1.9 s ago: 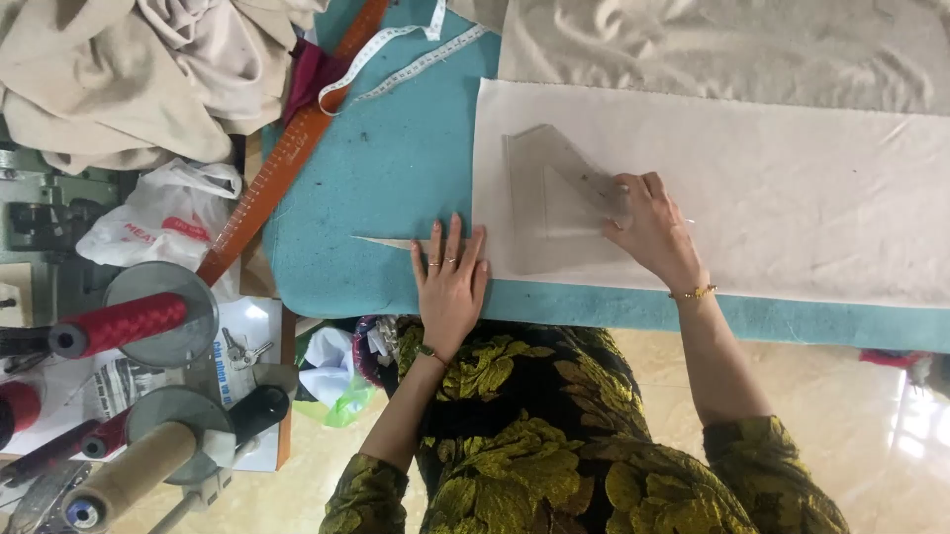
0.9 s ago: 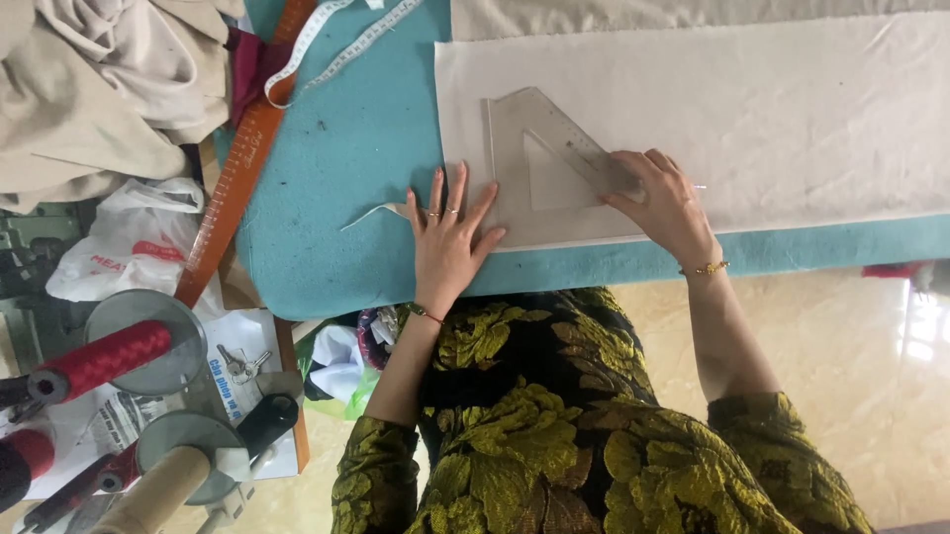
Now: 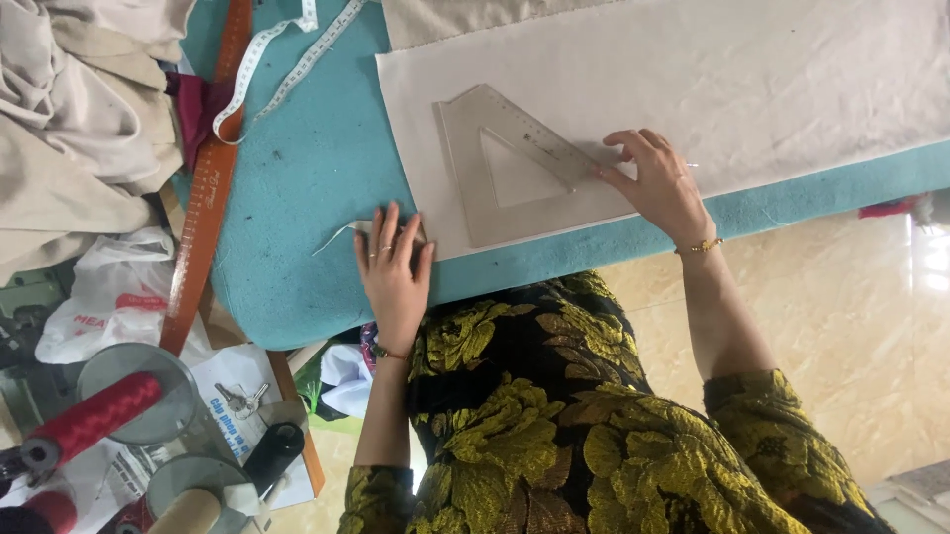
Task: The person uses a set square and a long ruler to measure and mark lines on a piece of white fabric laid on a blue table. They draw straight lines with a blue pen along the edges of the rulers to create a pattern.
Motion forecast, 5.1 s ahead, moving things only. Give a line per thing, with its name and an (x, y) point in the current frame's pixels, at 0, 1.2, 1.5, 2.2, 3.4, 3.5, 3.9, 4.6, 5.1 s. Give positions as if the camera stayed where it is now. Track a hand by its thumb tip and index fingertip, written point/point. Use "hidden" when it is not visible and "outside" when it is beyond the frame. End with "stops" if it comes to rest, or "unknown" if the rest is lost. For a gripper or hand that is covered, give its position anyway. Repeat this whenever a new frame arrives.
clear plastic set square: (512, 169) (645, 130) (524, 188) (508, 172) (509, 171) (507, 171) (510, 174) (511, 176) (520, 181)
blue pen: (690, 165) (672, 211) (668, 222) (661, 181) (654, 176) (656, 175) (656, 177) (659, 150) (648, 113)
left hand: (435, 243)/(420, 217) (394, 225)/(377, 203) (409, 193)/(386, 163) (467, 237)/(447, 193) (453, 248)/(475, 224) (452, 247)/(474, 224) (454, 247)/(475, 223) (447, 245)/(437, 226) (485, 281)/(458, 265)
right hand: (601, 172)/(604, 142) (668, 179)/(700, 159) (568, 224)/(591, 184) (563, 190)/(584, 153) (557, 182)/(580, 149) (560, 183)/(581, 148) (563, 184)/(583, 150) (574, 177)/(576, 141) (576, 162)/(561, 129)

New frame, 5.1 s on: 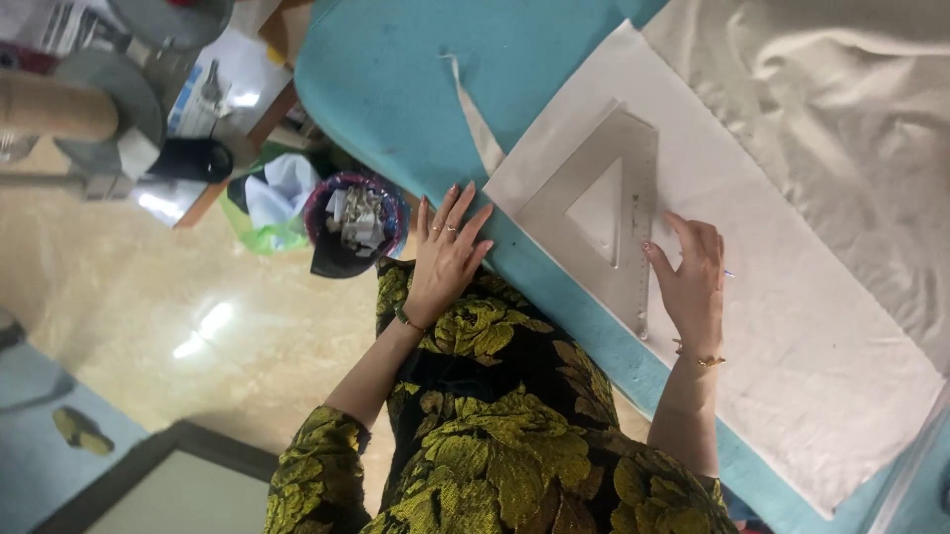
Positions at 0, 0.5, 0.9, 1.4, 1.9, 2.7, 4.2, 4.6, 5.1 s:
clear plastic set square: (598, 211) (597, 216) (605, 215) (600, 214) (600, 205) (605, 210) (601, 212) (603, 196) (687, 251)
blue pen: (726, 273) (677, 213) (550, 170) (561, 171) (610, 163) (534, 184) (708, 121) (711, 217) (714, 312)
left hand: (496, 239)/(495, 207) (584, 282)/(589, 244) (594, 266)/(581, 204) (592, 265)/(576, 199) (593, 261)/(580, 194) (592, 264)/(576, 202) (588, 264)/(587, 197) (575, 231)/(585, 196) (607, 249)/(618, 199)
right hand: (646, 245)/(665, 215) (714, 186)/(685, 170) (548, 185)/(535, 160) (567, 155)/(548, 163) (625, 147)/(605, 158) (532, 170)/(525, 183) (706, 128)/(694, 122) (605, 242)/(648, 238) (703, 284)/(732, 287)

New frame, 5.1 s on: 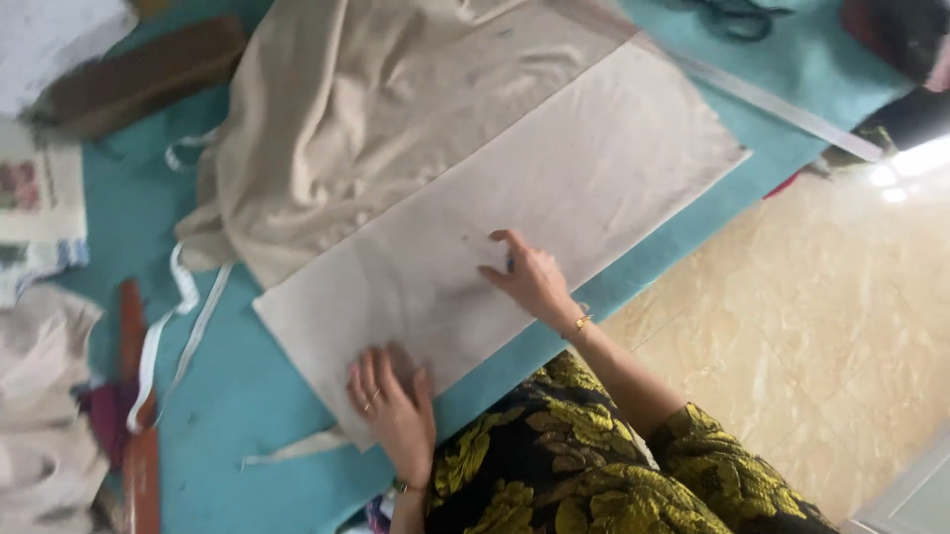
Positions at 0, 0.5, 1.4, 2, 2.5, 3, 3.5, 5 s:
clear plastic set square: (453, 274) (591, 147) stops
long clear ruler with red markings: (738, 89) (738, 89) (679, 42) (373, 393) (329, 424) (329, 429) (298, 441) (336, 432)
blue pen: (511, 261) (718, 127) (779, 130) (506, 443) (461, 493) (443, 495) hidden (437, 476)
left hand: (424, 370)/(384, 350) (412, 372)/(372, 355) (363, 383)/(316, 377) (300, 366)/(256, 338) (313, 345)/(290, 309) (326, 343)/(291, 307) (332, 352)/(288, 307) (335, 351)/(295, 305)
right hand: (482, 269)/(492, 241) (671, 104)/(680, 96) (752, 119)/(763, 98) (481, 446)/(476, 416) (439, 485)/(440, 466) (414, 487)/(420, 468) (431, 479)/(433, 457) (416, 474)/(419, 459)

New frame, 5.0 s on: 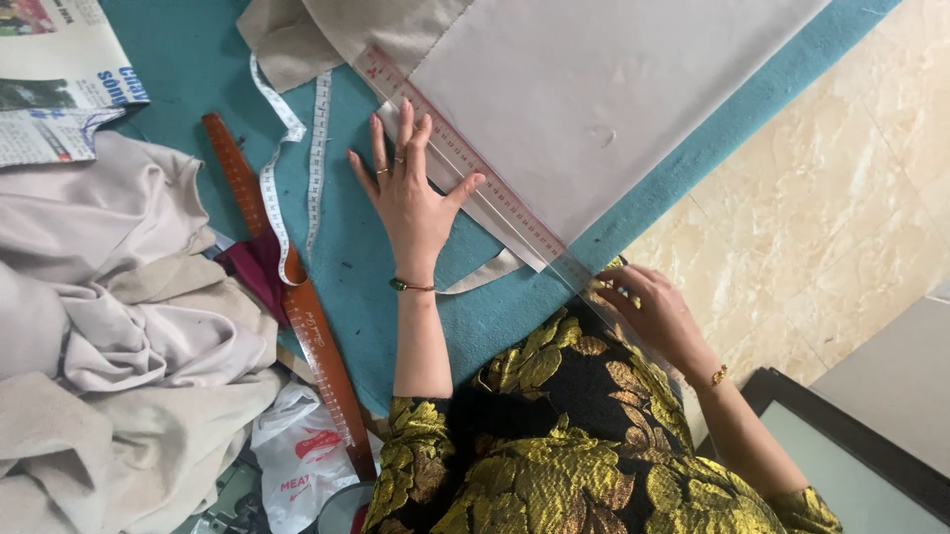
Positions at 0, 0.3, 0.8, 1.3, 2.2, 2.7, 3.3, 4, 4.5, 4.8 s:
long clear ruler with red markings: (546, 252) (548, 252) (528, 249) (531, 247) (647, 169) (802, 105) (652, 125) (641, 121) (649, 114) (657, 107)
blue pen: (623, 294) (660, 237) (433, 89) (452, 123) (696, 107) (868, 95) outside outside outside outside
left hand: (485, 172)/(427, 117) (485, 170)/(427, 118) (477, 177)/(416, 114) (484, 173)/(420, 119) (447, 162)/(380, 112) (552, 210)/(539, 192) (474, 283)/(444, 299) (477, 303)/(462, 303) (489, 293)/(472, 291) (489, 289)/(472, 285)
right hand: (599, 296)/(595, 282) (664, 223)/(640, 208) (450, 88)/(429, 81) (464, 134)/(451, 128) (672, 244)/(663, 239) (826, 67)/(834, 85) outside outside outside outside

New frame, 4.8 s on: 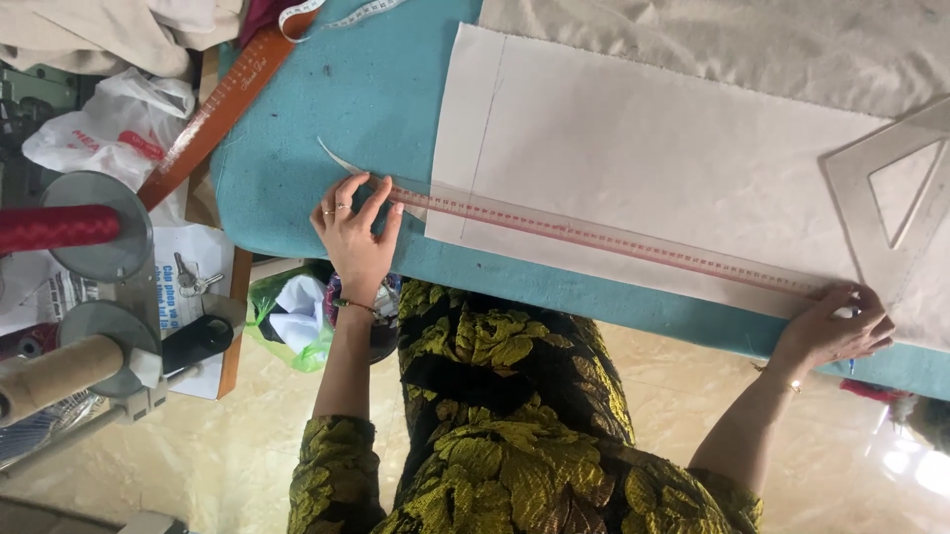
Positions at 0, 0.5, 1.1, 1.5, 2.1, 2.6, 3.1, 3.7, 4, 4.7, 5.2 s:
long clear ruler with red markings: (609, 240) (624, 240) (672, 253) (653, 255) (684, 257) (684, 259) (664, 256) (655, 256) (672, 258) (636, 252) (634, 251)
blue pen: (852, 349) (864, 369) (883, 402) (916, 377) (910, 342) (908, 341) (877, 330) (885, 319) (857, 338) (745, 302) (745, 300)
left hand: (397, 200)/(392, 184) (407, 199)/(384, 168) (622, 240)/(631, 216) (769, 332)/(789, 305) (828, 342)/(868, 310) (821, 342)/(871, 311) (786, 332)/(816, 303) (782, 329)/(816, 303) (774, 345)/(804, 316) (667, 312)/(694, 278) (653, 310)/(674, 278)
right hand: (850, 293)/(854, 291) (873, 297)/(897, 296) outside/(903, 390) (912, 362)/(913, 351) (904, 327)/(897, 328) (890, 325)/(885, 328) (873, 319)/(859, 314) (862, 309)/(857, 310) (846, 320)/(837, 324) (736, 289)/(738, 293) (729, 285)/(729, 291)

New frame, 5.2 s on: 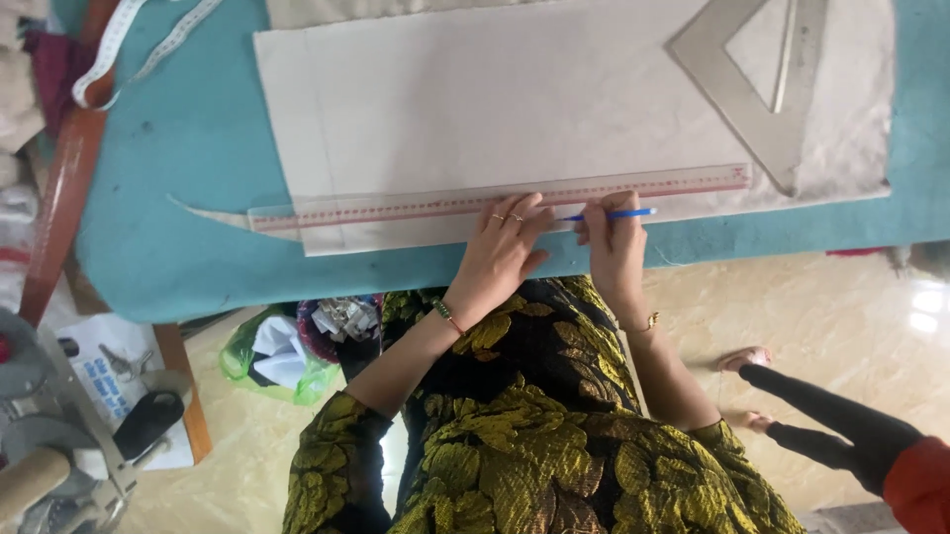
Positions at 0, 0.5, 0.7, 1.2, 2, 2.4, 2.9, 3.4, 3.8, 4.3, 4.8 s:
clear plastic set square: (760, 62) (760, 62) (760, 62) (760, 62) (760, 62) (760, 62) (760, 62) (756, 63) (728, 52) outside outside
long clear ruler with red markings: (502, 200) (498, 199) (501, 198) (499, 197) (501, 199) (501, 198) (502, 194) (494, 198) (517, 206) (496, 181) (502, 29)
blue pen: (612, 215) (511, 216) (519, 231) (525, 224) (497, 221) (500, 221) (522, 223) (729, 133) (740, 92) (762, 10) hidden
left hand: (544, 252)/(549, 213) (457, 257)/(444, 216) (456, 255)/(445, 215) (456, 255)/(453, 215) (450, 253)/(450, 216) (447, 252)/(446, 217) (444, 245)/(446, 216) (464, 219)/(449, 192) (457, 220)/(433, 196) (432, 181)/(414, 173) (478, 39)/(455, 3)
right hand: (592, 205)/(595, 211) (495, 212)/(503, 209) (503, 224)/(513, 224) (510, 215)/(519, 218) (483, 216)/(494, 214) (484, 215)/(494, 215) (506, 216)/(511, 218) (702, 132)/(735, 103) (698, 116)/(740, 84) (722, 43)/outside outside

